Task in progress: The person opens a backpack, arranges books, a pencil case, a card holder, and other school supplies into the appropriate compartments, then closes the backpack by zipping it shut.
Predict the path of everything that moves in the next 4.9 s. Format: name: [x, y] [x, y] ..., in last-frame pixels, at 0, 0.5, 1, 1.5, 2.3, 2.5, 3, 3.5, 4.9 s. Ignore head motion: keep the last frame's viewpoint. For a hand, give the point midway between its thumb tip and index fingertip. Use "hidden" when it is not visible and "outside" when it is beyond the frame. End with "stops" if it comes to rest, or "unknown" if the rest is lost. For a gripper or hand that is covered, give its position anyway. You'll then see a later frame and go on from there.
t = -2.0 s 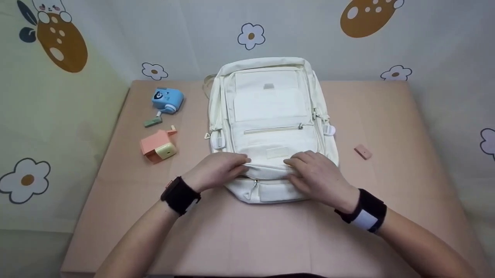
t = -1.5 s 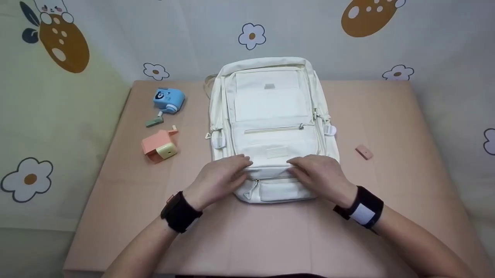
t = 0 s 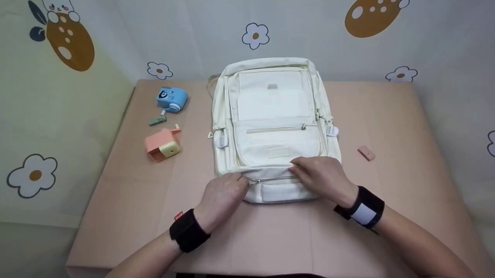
left hand: [239, 188] [222, 186] [226, 188] [230, 187] [212, 180] [212, 180] [211, 181] [210, 179] [206, 162]
right hand: [288, 170] [288, 172] [274, 179] [256, 181] [260, 179] [260, 180] [246, 183] [250, 184] [250, 183]

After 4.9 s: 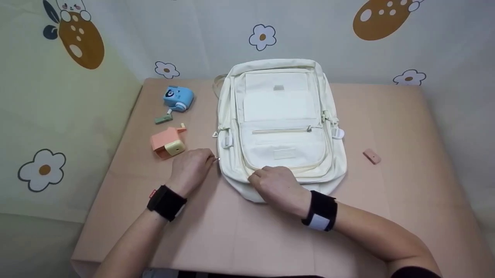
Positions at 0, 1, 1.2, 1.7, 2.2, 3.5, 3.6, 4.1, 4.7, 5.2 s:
left hand: [210, 161] [208, 146] [208, 142] [209, 140] [209, 143] [257, 159] [257, 159] [256, 158] [258, 155] [304, 141]
right hand: [254, 183] [255, 185] [255, 185] [255, 185] [255, 185] [284, 173] [294, 162] [314, 146] stops

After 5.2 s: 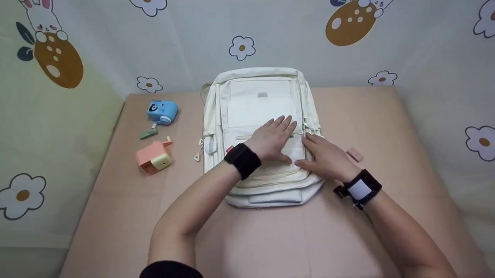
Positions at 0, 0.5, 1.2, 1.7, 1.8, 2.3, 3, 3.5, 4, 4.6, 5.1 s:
right hand: [297, 150] [308, 128] [306, 125] [309, 131] [310, 134] [312, 144] [311, 144] [313, 147] [316, 158] stops

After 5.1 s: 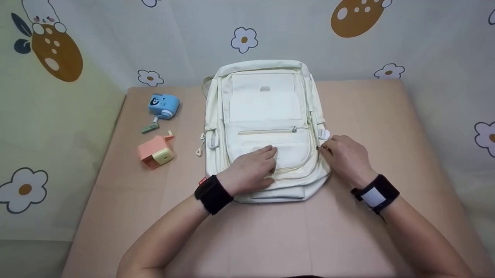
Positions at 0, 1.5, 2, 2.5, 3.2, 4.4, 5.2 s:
left hand: [267, 178] [260, 181] [257, 179] [260, 172] [259, 175] [249, 173] [240, 179]
right hand: [318, 152] [322, 167] [322, 164] [320, 174] [307, 180] [292, 184] [291, 186]

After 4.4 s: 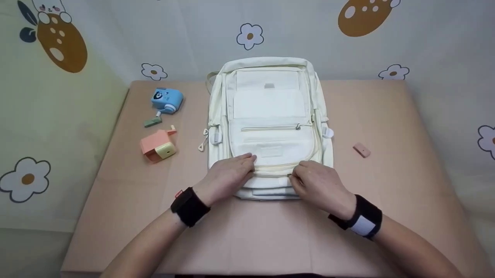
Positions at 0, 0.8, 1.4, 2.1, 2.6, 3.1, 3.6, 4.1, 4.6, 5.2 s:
left hand: [252, 170] [242, 176] [240, 171] [241, 168] [240, 171] [240, 174] [249, 187] [235, 181] [232, 178] [231, 179]
right hand: [294, 181] [294, 183] [290, 183] [258, 180] [264, 175] [274, 180] [274, 182] [275, 182] [274, 181] [258, 181]

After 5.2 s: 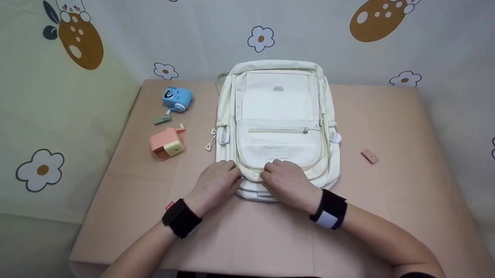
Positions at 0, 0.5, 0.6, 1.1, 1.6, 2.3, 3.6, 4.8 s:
left hand: [237, 179] [232, 173] [229, 169] [225, 157] [225, 157] [225, 155] [223, 121] [238, 138]
right hand: [263, 183] [267, 181] [267, 181] [266, 182] [250, 181] [248, 175] [259, 179] [302, 149]

